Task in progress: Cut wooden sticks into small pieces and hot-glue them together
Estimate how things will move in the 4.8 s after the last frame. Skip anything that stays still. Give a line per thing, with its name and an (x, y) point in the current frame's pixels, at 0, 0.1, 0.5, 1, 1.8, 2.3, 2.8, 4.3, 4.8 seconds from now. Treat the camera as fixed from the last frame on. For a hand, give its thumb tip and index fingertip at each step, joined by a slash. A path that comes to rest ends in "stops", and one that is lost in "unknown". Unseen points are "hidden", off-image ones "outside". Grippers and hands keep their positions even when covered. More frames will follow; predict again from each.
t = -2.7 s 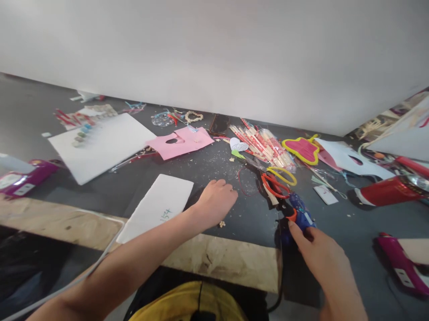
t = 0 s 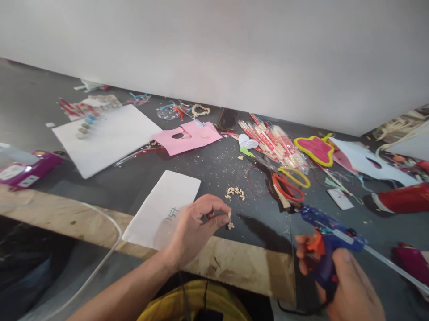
blue hot glue gun: (330, 239) (339, 232) (327, 235) stops
glued cluster of wooden pieces: (231, 226) (231, 226) (231, 226) (235, 230) (242, 237) (243, 239) (245, 239) (242, 249) (244, 246)
small cut wooden piece: (229, 215) (229, 215) (224, 220) (221, 225) hidden hidden hidden hidden hidden
left hand: (228, 215)/(230, 214) (226, 215)/(229, 215) (221, 218)/(226, 218) (217, 223)/(222, 225) (229, 235)/(241, 237) (227, 238)/(241, 242) (231, 233)/(234, 235) (244, 245)/(241, 257) (244, 240)/(242, 253)
right hand: (329, 251)/(303, 242) (336, 239)/(315, 238) (333, 235)/(338, 245) (241, 227)/(225, 220) (244, 241)/(238, 236) (244, 242)/(239, 238) (247, 242)/(244, 236) (245, 252)/(238, 244) (250, 251)/(243, 243)

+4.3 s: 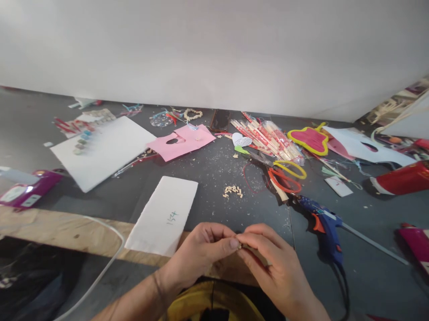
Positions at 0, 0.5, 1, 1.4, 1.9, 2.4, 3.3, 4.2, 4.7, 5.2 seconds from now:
left hand: (241, 240)/(239, 252) (239, 234)/(240, 248) (243, 239)/(244, 241) (241, 240)/(242, 236) (244, 242)/(243, 243) (243, 242)/(243, 245) (247, 241)/(246, 246) (245, 239)/(241, 253) stops
right hand: (243, 247)/(235, 239) (248, 245)/(240, 238) (251, 244)/(243, 234) (245, 244)/(240, 232) (249, 245)/(240, 235) (246, 244)/(237, 237) (249, 246)/(240, 237) (245, 248)/(239, 239) (251, 251)/(245, 244) (249, 248)/(244, 242)

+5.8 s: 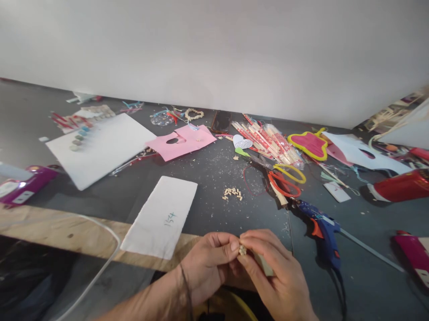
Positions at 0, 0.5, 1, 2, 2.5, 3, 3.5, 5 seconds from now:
glued cluster of wooden pieces: (243, 250) (240, 239) (241, 246) stops
left hand: (243, 243)/(244, 257) (241, 242)/(241, 234) (244, 250)/(240, 225) (243, 244)/(241, 234) (243, 241)/(241, 237) (242, 242)/(240, 240) (239, 243)/(240, 241) (242, 241)/(240, 248)
right hand: (246, 251)/(238, 245) (256, 245)/(253, 229) (248, 251)/(238, 241) (246, 250)/(240, 241) (247, 248)/(241, 239) (247, 247)/(239, 239) (244, 247)/(239, 244) (244, 250)/(240, 238)

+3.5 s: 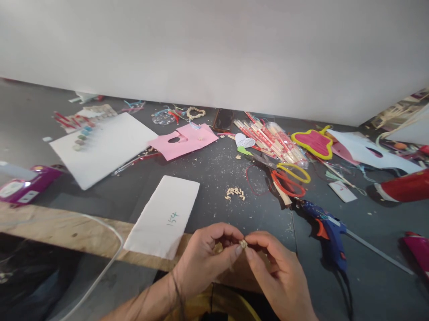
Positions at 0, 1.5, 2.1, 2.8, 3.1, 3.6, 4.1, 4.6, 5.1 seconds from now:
glued cluster of wooden pieces: (243, 243) (244, 247) (247, 250) (235, 236) (200, 198) (248, 237) (245, 214) (237, 210) hidden
left hand: (243, 245)/(244, 242) (247, 243)/(244, 250) (247, 246)/(246, 251) (238, 236)/(238, 238) (202, 197)/(204, 204) (255, 250)/(246, 241) (249, 205)/(246, 221) (241, 211)/(239, 217) (233, 213)/(232, 221)
right hand: (248, 248)/(243, 245) (248, 252)/(244, 240) (250, 251)/(242, 242) (254, 245)/(242, 242) (286, 233)/(285, 231) (255, 238)/(245, 230) (247, 216)/(243, 214) (244, 213)/(234, 203) (239, 215)/(230, 211)

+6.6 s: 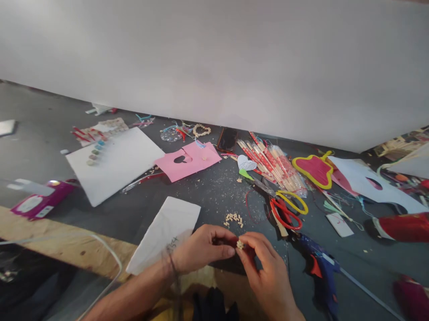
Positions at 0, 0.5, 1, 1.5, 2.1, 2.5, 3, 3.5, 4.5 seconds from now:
glued cluster of wooden pieces: (240, 245) (230, 237) (220, 228) (203, 221) (204, 211) (223, 218) (222, 216) (235, 232) (212, 216)
left hand: (239, 252)/(243, 247) (249, 252)/(244, 257) (225, 227)/(224, 229) (204, 220)/(208, 219) (204, 209)/(207, 210) (221, 215)/(226, 218) (221, 214)/(227, 216) (236, 228)/(240, 233) (215, 215)/(216, 213)
right hand: (244, 247)/(239, 240) (245, 259)/(239, 240) (256, 250)/(251, 235) (234, 228)/(221, 219) (241, 236)/(232, 229) (224, 239)/(223, 245) (252, 237)/(250, 253) (242, 235)/(238, 240) (234, 245)/(231, 247)

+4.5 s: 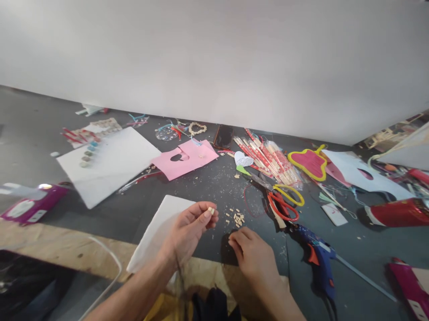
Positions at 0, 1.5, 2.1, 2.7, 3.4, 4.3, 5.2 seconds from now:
glued cluster of wooden pieces: (211, 210) (217, 219) (221, 214) (219, 209) (241, 237) hidden (214, 206)
left hand: (215, 210)/(215, 208) (221, 219)/(220, 212) (223, 214)/(224, 210) (220, 211)/(221, 208) (243, 242)/(242, 229) (243, 239)/(242, 248) (215, 207)/(220, 205)
right hand: (235, 239)/(231, 241) (256, 236)/(253, 240) (281, 237)/(278, 231) (261, 267)/(256, 241) (245, 240)/(239, 235) (246, 242)/(236, 232) (258, 243)/(250, 246)

